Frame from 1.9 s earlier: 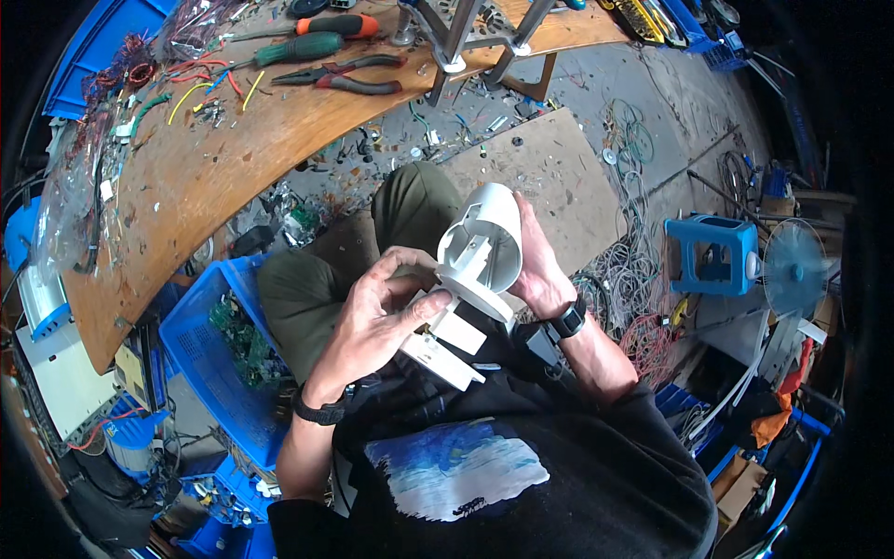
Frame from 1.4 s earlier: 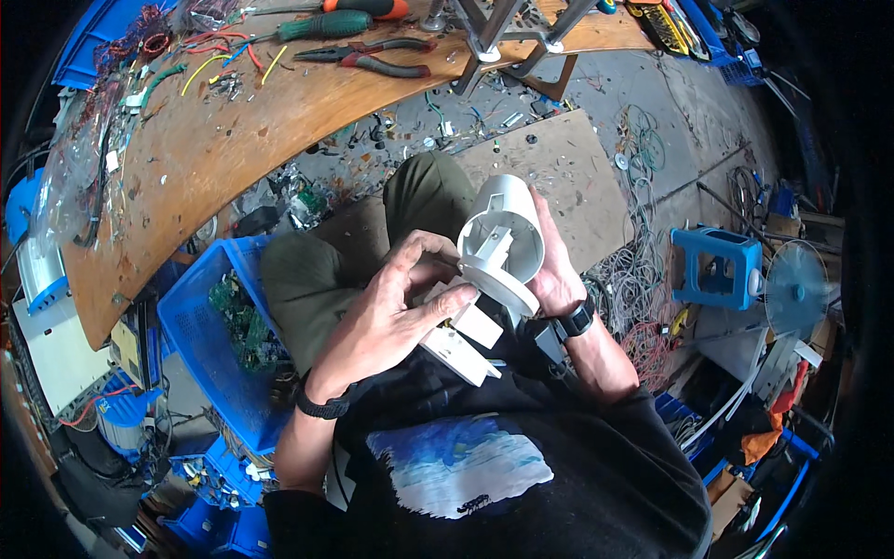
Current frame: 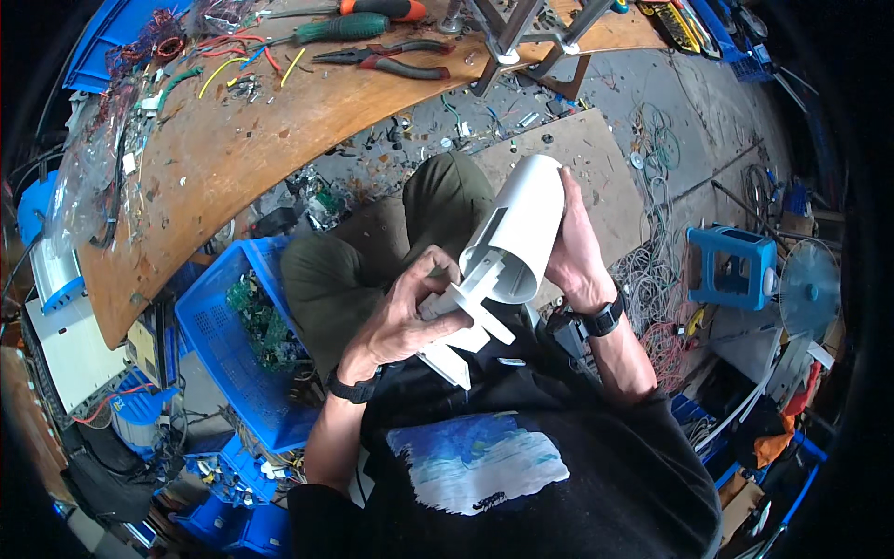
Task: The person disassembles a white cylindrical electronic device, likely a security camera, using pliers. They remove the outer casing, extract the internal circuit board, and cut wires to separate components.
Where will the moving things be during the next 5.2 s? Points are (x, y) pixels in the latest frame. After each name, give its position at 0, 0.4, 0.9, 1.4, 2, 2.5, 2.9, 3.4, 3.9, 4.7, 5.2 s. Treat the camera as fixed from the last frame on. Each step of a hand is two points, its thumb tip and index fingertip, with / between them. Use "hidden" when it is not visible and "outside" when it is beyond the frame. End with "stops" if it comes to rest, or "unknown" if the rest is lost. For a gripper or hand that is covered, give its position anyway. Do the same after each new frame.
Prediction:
white cylindrical spotlight with attached mount: (510, 249) (515, 247) (517, 252) (519, 254) (523, 240) (521, 248) (486, 275) (503, 255) (516, 229) (522, 220) (527, 219)
left hand: (467, 322)/(454, 279) (497, 330)/(464, 270) (503, 342)/(470, 271) (504, 334)/(478, 273) (475, 333)/(456, 280) (449, 304)/(432, 274) (428, 290)/(409, 259) (430, 298)/(414, 267) (462, 309)/(442, 257) (474, 313)/(437, 234) (474, 309)/(455, 248)
right hand: (563, 173)/(527, 173) (544, 182)/(501, 189) (541, 185)/(498, 198) (556, 190)/(504, 204) (574, 165)/(515, 163) (586, 249)/(539, 167) (511, 350)/(508, 207) (547, 301)/(528, 183) (571, 190)/(515, 172) (587, 163)/(528, 155) (575, 167)/(510, 169)

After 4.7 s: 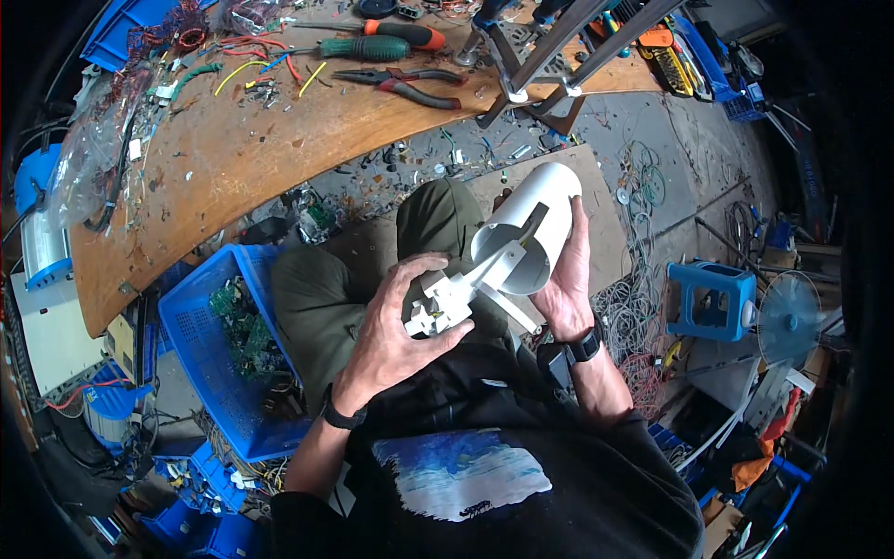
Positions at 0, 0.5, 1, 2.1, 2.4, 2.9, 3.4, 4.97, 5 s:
white cylindrical spotlight with attached mount: (515, 247) (520, 246) (520, 248) (436, 259) (438, 277) (447, 287) (446, 267) stops
left hand: (465, 332)/(437, 255) (467, 328)/(452, 270) (487, 343)/(462, 266) (408, 295)/(411, 265) (369, 292)/(408, 290) (388, 339)/(399, 288) (429, 378)/(406, 315) (391, 365)/(383, 311) (392, 365)/(384, 311)
right hand: (578, 198)/(524, 187) (567, 201)/(506, 200) (560, 205)/(503, 208) (477, 279)/(465, 268) (518, 270)/(487, 262) (528, 284)/(504, 278) (488, 343)/(515, 267) (503, 223)/(455, 245) (498, 224)/(448, 247)

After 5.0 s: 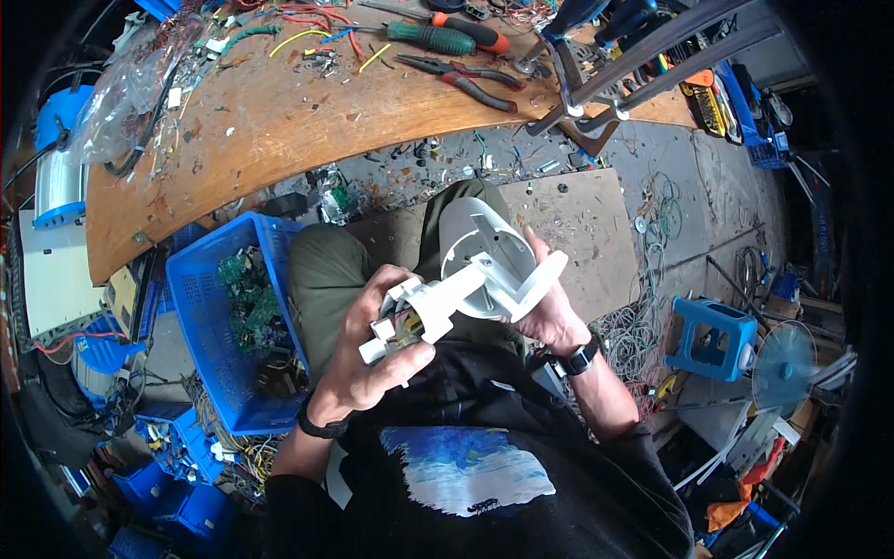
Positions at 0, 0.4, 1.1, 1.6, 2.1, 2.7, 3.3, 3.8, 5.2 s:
white cylindrical spotlight with attached mount: (479, 267) (481, 271) (476, 287) (495, 254) (482, 283) (473, 285) (448, 273) (411, 264) (387, 292)
left hand: (423, 350)/(419, 296) (421, 356)/(419, 299) (406, 403)/(411, 324) (403, 378)/(405, 322) (421, 280)/(419, 245) (456, 340)/(455, 303) (482, 319)/(422, 214) (296, 227)/(336, 209) (318, 248)/(377, 237)
right hand: (533, 229)/(481, 244) (522, 218)/(462, 234) (511, 214)/(468, 222) (544, 226)/(518, 206) (477, 327)/(513, 229) (467, 327)/(491, 232) (449, 333)/(462, 216) (473, 330)/(485, 236) (465, 370)/(445, 233)

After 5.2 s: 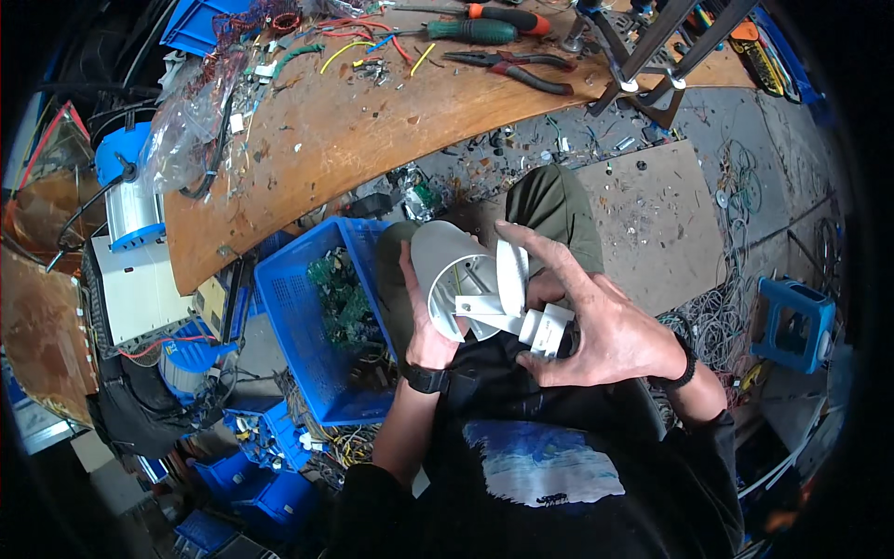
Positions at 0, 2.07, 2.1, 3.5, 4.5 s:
white cylindrical spotlight with attached mount: (465, 286) (419, 284) (418, 284) (385, 143) (383, 150)
left hand: (398, 247)/(456, 232) (317, 239)/(366, 214) (317, 240)/(366, 214) (366, 110)/(363, 106) (355, 129)/(368, 110)
right hand: (539, 362)/(513, 226) (527, 345)/(474, 227) (526, 345)/(473, 225) (436, 205)/(457, 129) (450, 211)/(480, 176)

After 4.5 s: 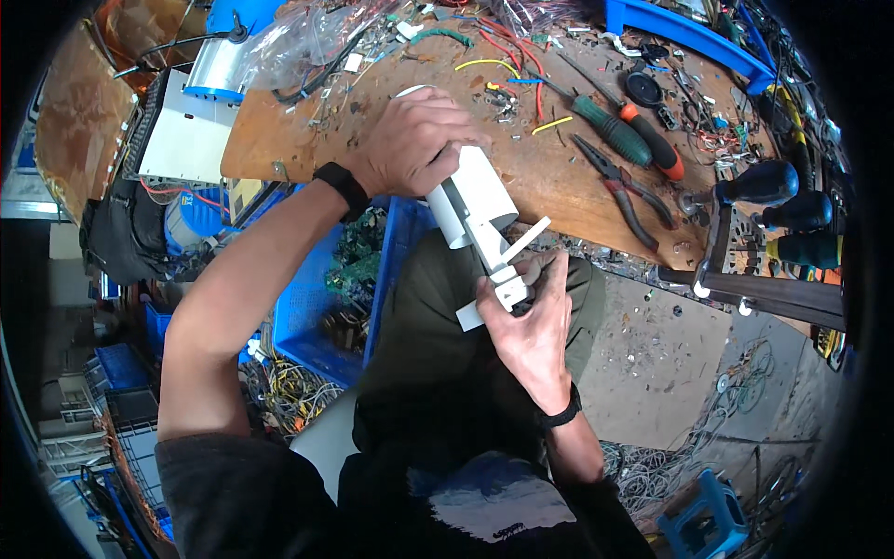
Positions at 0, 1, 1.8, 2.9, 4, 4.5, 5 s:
white cylindrical spotlight with attached mount: (465, 191) (486, 201) (475, 137) (449, 135) (428, 152) stops
left hand: (453, 154)/(477, 141) (482, 161)/(493, 145) (481, 83)/(479, 60) (451, 217)/(462, 200) (416, 193)/(456, 218) (401, 190)/(442, 222) (395, 187)/(445, 217)
right hand: (486, 283)/(530, 271) (525, 248)/(576, 242) (530, 231)/(537, 202) (481, 260)/(523, 225) (487, 198)/(505, 195) (519, 176)/(495, 189) (515, 180)/(494, 204)

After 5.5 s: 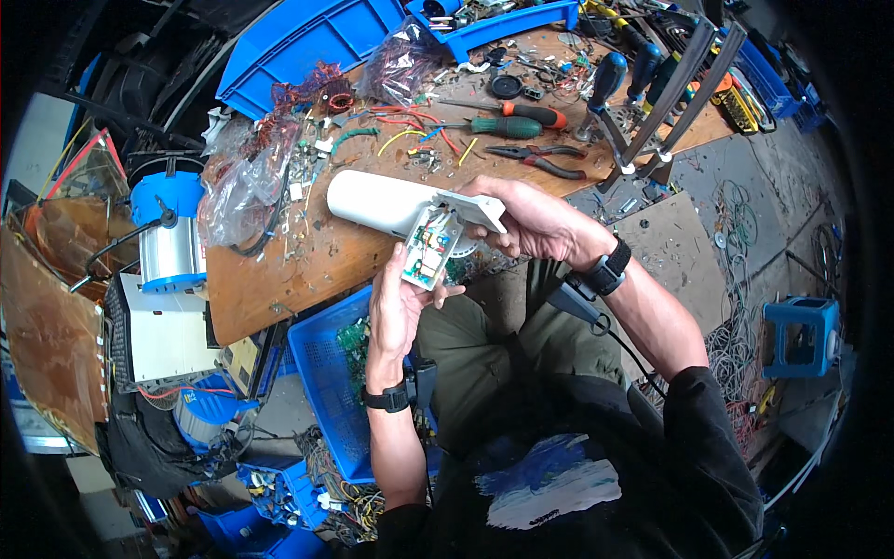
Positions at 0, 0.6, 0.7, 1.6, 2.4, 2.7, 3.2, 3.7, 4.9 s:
left hand: (389, 248)/(436, 250) (387, 244)/(434, 246) (386, 247)/(432, 250) (386, 244)/(434, 250) (406, 246)/(420, 238) (410, 250)/(419, 235) (398, 264)/(416, 241) (401, 268)/(420, 247) (454, 304)/(382, 274)
right hand: (466, 187)/(461, 212) (468, 192)/(463, 218) (466, 194)/(460, 218) (477, 207)/(464, 224) (482, 220)/(462, 220) (463, 283)/(471, 224) (458, 321)/(440, 255) (464, 323)/(440, 257) (537, 206)/(540, 161)

